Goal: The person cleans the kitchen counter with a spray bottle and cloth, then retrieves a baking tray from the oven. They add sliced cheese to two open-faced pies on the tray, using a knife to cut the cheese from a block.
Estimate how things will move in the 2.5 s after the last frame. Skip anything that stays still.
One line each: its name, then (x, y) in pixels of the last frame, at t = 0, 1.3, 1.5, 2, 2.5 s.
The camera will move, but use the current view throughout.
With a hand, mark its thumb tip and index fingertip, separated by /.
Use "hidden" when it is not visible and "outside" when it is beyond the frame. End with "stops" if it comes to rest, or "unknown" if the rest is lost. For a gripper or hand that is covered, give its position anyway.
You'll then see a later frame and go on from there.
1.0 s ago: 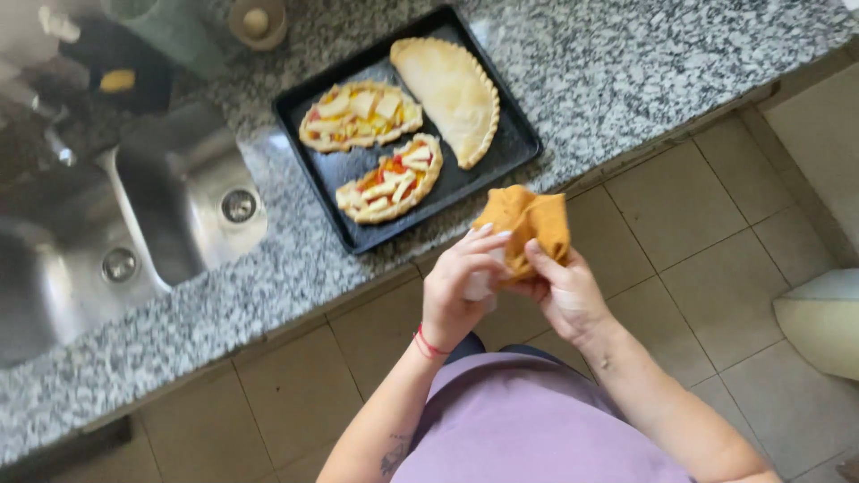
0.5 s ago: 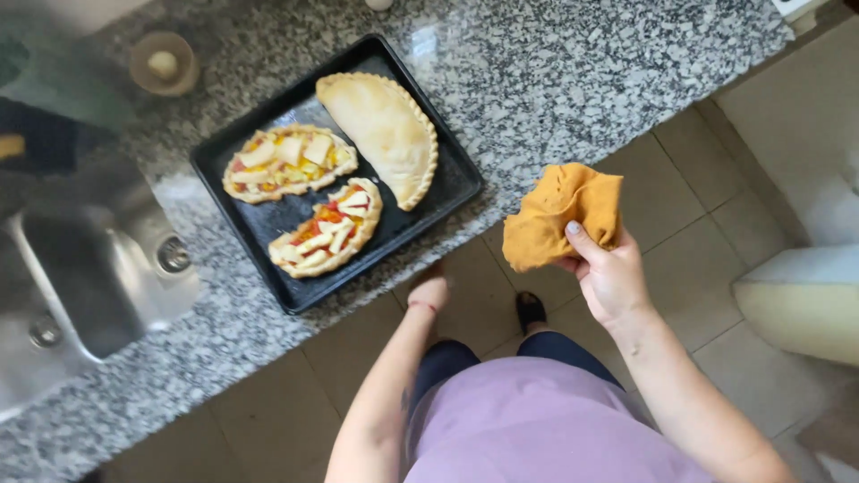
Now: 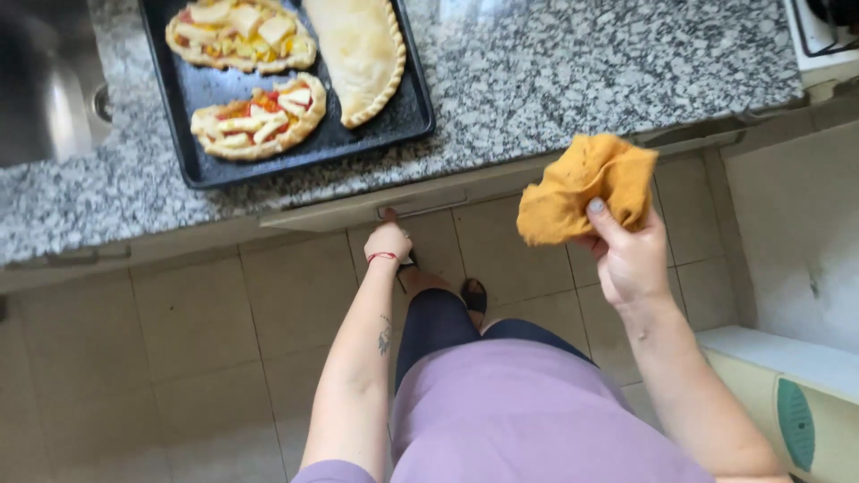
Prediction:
orange cloth: (588, 189) (560, 52) (508, 22) outside (850, 397)
white kitchen drawer: (416, 201) (432, 207) (432, 207) hidden hidden
crumpled white wrapper: hidden hidden (415, 93) outside (797, 302)
left hand: (407, 234)/(388, 208) (357, 151)/(386, 186) (435, 73)/(436, 59) outside (829, 337)/(855, 319)
right hand: (594, 196)/(617, 168) (567, 67)/(585, 35) (533, 40)/(527, 9) (582, 21)/outside outside/(856, 433)

